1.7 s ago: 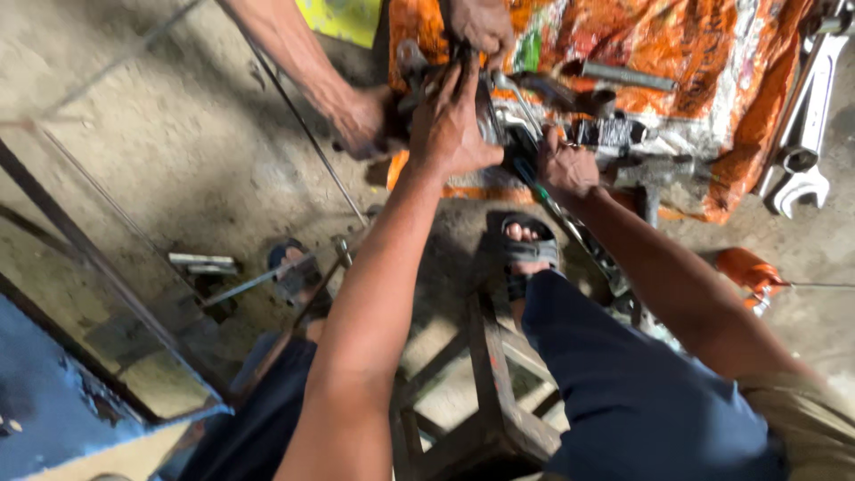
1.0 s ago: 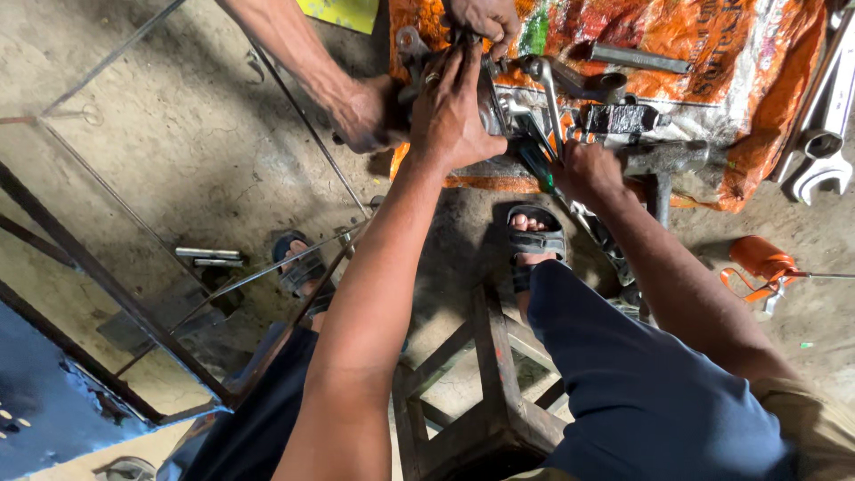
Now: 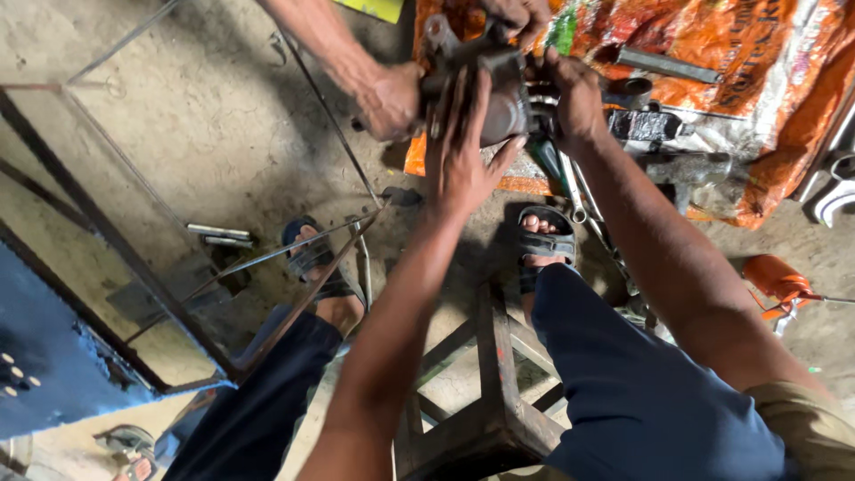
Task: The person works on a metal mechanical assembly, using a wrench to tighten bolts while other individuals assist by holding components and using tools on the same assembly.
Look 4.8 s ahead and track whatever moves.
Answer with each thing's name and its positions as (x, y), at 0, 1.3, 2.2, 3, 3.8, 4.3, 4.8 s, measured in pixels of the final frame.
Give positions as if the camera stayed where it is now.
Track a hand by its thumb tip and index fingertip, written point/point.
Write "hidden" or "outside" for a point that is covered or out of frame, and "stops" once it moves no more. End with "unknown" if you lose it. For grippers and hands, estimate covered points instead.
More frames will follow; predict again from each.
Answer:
rusty cast metal assembly: (478, 91) (474, 161) (460, 171) (468, 182) (470, 465) outside outside
left hand: (522, 144)/(479, 70) (471, 235)/(427, 192) (486, 216)/(467, 196) (447, 168)/(432, 178) outside/(341, 472) unknown
right hand: (554, 50)/(534, 65) (518, 203)/(509, 200) (495, 136)/(485, 123) (498, 167)/(502, 171) outside/(662, 451) outside outside

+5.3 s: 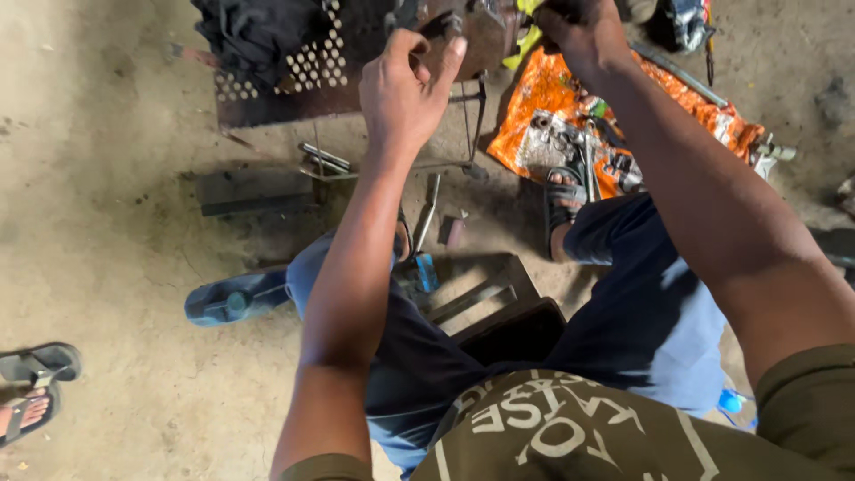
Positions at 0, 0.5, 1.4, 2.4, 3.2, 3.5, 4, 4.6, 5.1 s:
left hand: (454, 46)/(427, 66) (459, 34)/(433, 67) (466, 41)/(434, 40) (465, 51)/(441, 49) (465, 57)/(447, 49) (468, 55)/(436, 49) stops
right hand: (536, 12)/(534, 6) (532, 11)/(532, 44) (538, 20)/(537, 29) (537, 17)/(536, 53) (542, 19)/(540, 38) (541, 23)/(537, 49) (538, 9)/(532, 53) (538, 15)/(535, 63) (552, 18)/(530, 42)

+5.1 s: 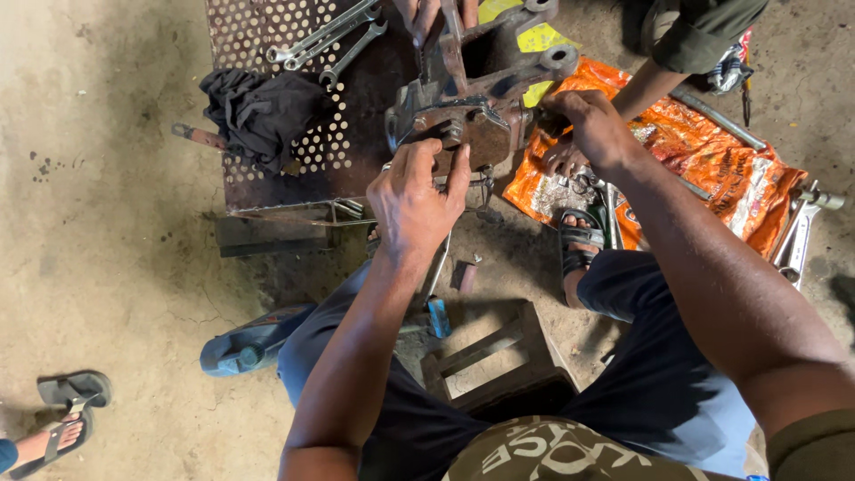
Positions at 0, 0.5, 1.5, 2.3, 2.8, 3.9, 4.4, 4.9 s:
rusty cast metal assembly: (461, 102) (460, 100) (460, 100) (460, 100) (465, 99) (461, 110) (434, 121) (434, 121)
left hand: (465, 149)/(439, 145) (464, 150)/(440, 146) (465, 151)/(440, 150) (467, 150)/(440, 147) (474, 137)/(440, 132) (474, 137)/(444, 150) (465, 176)/(445, 172) (464, 226)/(444, 206)
right hand: (563, 89)/(542, 105) (546, 116)/(542, 116) (554, 95)/(546, 114) (541, 114)/(543, 110) (545, 107)/(546, 111) (573, 82)/(572, 79) (729, 180)/(694, 187) (595, 242)/(613, 226)

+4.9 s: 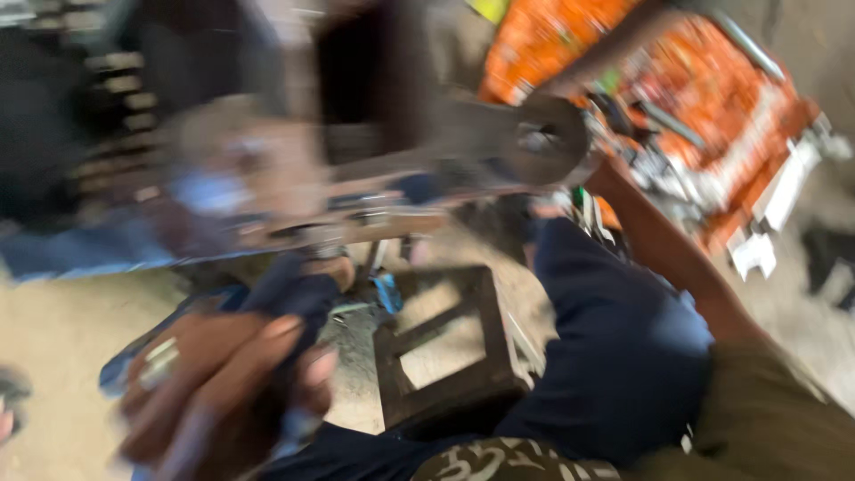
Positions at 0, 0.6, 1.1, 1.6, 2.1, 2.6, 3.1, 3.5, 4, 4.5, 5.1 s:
large silver ring wrench: (587, 171) (587, 171) (587, 171) (587, 171) (600, 208) (721, 420) outside outside outside outside (386, 385)
smaller silver ring wrench: hidden hidden (561, 200) (493, 356) (484, 362) (302, 377) (174, 289) (271, 290) (329, 260) (314, 266) (323, 269)
left hand: (322, 348)/(280, 331) (326, 334)/(297, 329) (501, 375)/(474, 285) (471, 348)/(494, 338) (469, 375)/(486, 366) (323, 417)/(330, 385) (185, 273)/(195, 268) (287, 277)/(293, 274) (331, 237)/(342, 239) (317, 237)/(346, 250) (320, 235)/(340, 258)
right hand: (573, 182)/(596, 160) (587, 186)/(601, 175) (600, 270)/(587, 235) (604, 164)/(611, 157) (604, 192)/(612, 191) (725, 241)/(733, 238) (442, 252)/(470, 236) (460, 214)/(492, 198) (455, 213)/(491, 197) (443, 247)/(459, 219) (446, 226)/(455, 226)

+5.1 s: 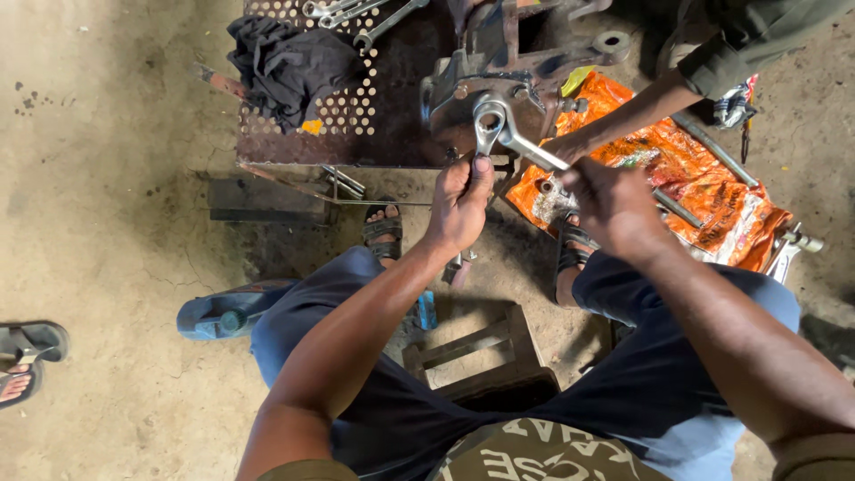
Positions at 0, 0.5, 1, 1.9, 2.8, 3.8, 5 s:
large silver ring wrench: (581, 180) (544, 198) (513, 192) (654, 142) (670, 112) (620, 156) (557, 184)
smaller silver ring wrench: (474, 191) (470, 193) (472, 194) (468, 204) (473, 194) (476, 193) (448, 194)
left hand: (487, 161)/(485, 187) (482, 163)/(483, 192) (482, 165)/(484, 193) (476, 178)/(487, 204) (487, 158)/(494, 186) (494, 153)/(498, 187) (461, 161)/(474, 183)
right hand: (566, 173)/(566, 182) (535, 196)/(533, 207) (512, 206)/(514, 202) (601, 137)/(612, 137) (594, 115)/(617, 108) (577, 135)/(575, 138) (543, 168)/(545, 174)

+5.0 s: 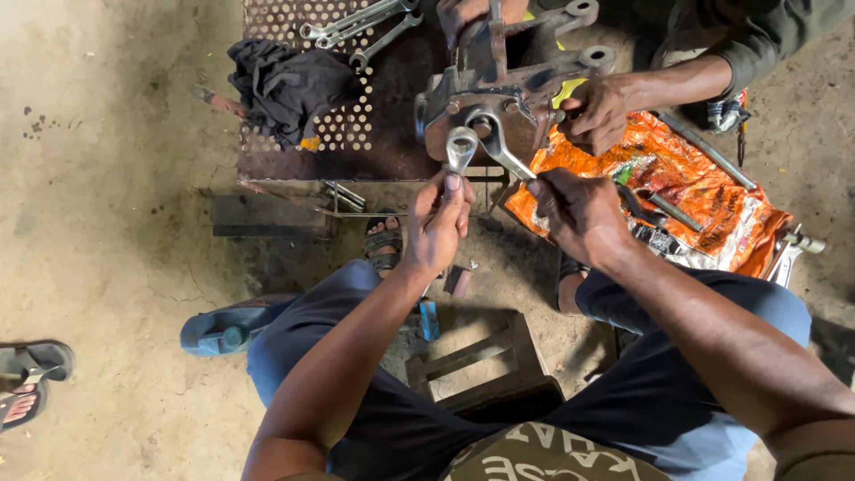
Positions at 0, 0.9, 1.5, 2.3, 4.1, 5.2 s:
large silver ring wrench: (550, 198) (546, 192) (486, 209) (631, 153) (686, 232) hidden
smaller silver ring wrench: (444, 211) (450, 206) (457, 204) (448, 172) (492, 220) (467, 183)
left hand: (455, 178)/(469, 199) (469, 168)/(470, 194) (474, 170)/(479, 199) (497, 147)/(467, 142) (474, 162)/(495, 181) (477, 158)/(485, 158)
right hand: (536, 182)/(539, 188) (533, 183)/(538, 184) (488, 206)/(491, 209) (611, 166)/(601, 170) (699, 239)/(699, 233) (517, 266)/(532, 238)

